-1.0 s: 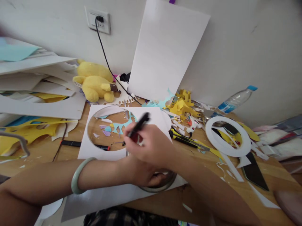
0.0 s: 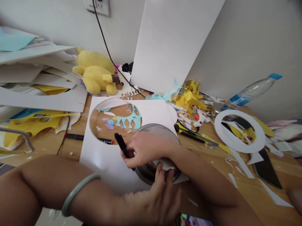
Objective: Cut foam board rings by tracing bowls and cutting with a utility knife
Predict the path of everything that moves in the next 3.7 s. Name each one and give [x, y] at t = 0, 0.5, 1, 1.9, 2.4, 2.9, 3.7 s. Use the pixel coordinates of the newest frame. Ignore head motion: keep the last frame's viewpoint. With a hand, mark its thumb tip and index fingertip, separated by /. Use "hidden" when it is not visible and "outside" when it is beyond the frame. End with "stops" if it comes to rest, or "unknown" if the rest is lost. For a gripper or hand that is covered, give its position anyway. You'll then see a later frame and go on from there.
large steel bowl: [156, 154] [157, 155] [157, 155] [155, 156] [154, 159] [156, 154] [161, 145]
black pen: [124, 149] [124, 155] [124, 156] [129, 126] [137, 117] [171, 132] [188, 147]
left hand: [170, 210]/[181, 191] [169, 208]/[173, 186] [169, 205]/[172, 185] [169, 199]/[169, 185] [163, 189]/[171, 179] unknown
right hand: [125, 162]/[132, 160] [130, 167]/[135, 164] [130, 169]/[134, 165] [126, 134]/[132, 136] [133, 121]/[136, 126] [162, 132]/[160, 127] [169, 160]/[183, 143]

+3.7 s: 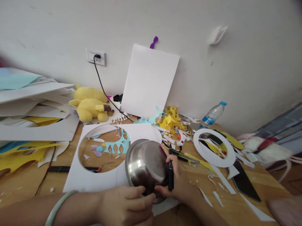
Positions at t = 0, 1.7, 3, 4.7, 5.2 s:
large steel bowl: [147, 168] [214, 146] [135, 150] [102, 107] [103, 107]
black pen: [171, 168] [229, 151] [159, 153] hidden hidden
white foam board with a round hole: [118, 177] [120, 175] [122, 169] stops
left hand: [143, 224]/[150, 218] [130, 158]/[131, 157] unknown
right hand: [156, 185]/[167, 164] [209, 146]/[225, 145] [145, 167]/[156, 148] unknown

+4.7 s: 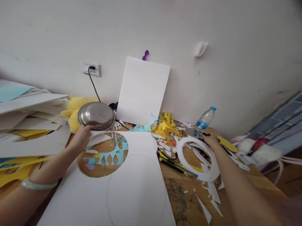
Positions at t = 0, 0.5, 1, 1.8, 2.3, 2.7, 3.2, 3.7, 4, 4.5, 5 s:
small steel bowl: hidden hidden [201, 120] [142, 185] stops
black pen: hidden hidden [219, 119] [165, 174] [175, 170] [172, 172] [168, 176] [173, 174] stops
left hand: [95, 123]/[96, 122] [101, 127]/[92, 121] unknown

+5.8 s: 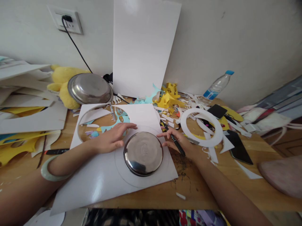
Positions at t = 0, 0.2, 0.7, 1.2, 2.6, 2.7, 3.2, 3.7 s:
black pen: [176, 141] [176, 139] [179, 140] [179, 141] [178, 143] [179, 143] [179, 143] [184, 136]
left hand: [125, 145]/[137, 127] [118, 129]/[132, 121] [124, 160]/[138, 128] [126, 167]/[136, 125] [126, 166]/[133, 124] [126, 166]/[134, 124] [127, 167]/[136, 126] [130, 173]/[146, 151]
right hand: [165, 142]/[170, 140] [166, 137]/[169, 138] [170, 133]/[165, 136] [169, 134]/[163, 136] [168, 136]/[164, 141] [168, 136]/[165, 141] [168, 136]/[165, 140] [179, 127]/[167, 129]

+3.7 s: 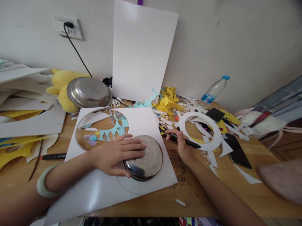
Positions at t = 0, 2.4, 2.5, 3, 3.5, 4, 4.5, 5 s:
black pen: [183, 140] [170, 132] [172, 134] [180, 141] [180, 145] [179, 144] [184, 153] [186, 176]
right hand: [178, 131]/[166, 133] [163, 132]/[161, 135] [164, 135]/[163, 137] [172, 141]/[170, 142] [172, 144]/[170, 144] [172, 143]/[170, 145] [176, 152]/[173, 153] [177, 171]/[173, 170]

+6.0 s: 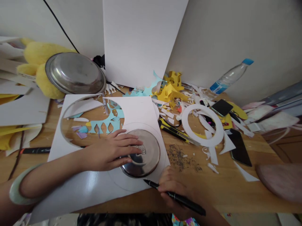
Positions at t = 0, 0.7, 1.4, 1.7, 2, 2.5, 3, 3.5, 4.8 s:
black pen: [175, 196] [183, 177] [140, 207] [139, 203] [164, 203] [139, 206] [127, 199] [137, 205] [112, 138]
left hand: [131, 159]/[143, 153] [130, 159]/[143, 153] [130, 159]/[141, 154] [130, 157]/[141, 154] [129, 157]/[141, 154] [126, 153]/[141, 155] [125, 152]/[140, 155] [124, 153]/[140, 155] [133, 204]/[138, 190]
right hand: [165, 192]/[160, 194] [171, 173]/[169, 177] [133, 198]/[127, 196] [134, 194]/[128, 194] [153, 195]/[148, 198] [130, 197]/[126, 197] [117, 189]/[117, 187] [129, 196]/[126, 202] [104, 142]/[110, 147]

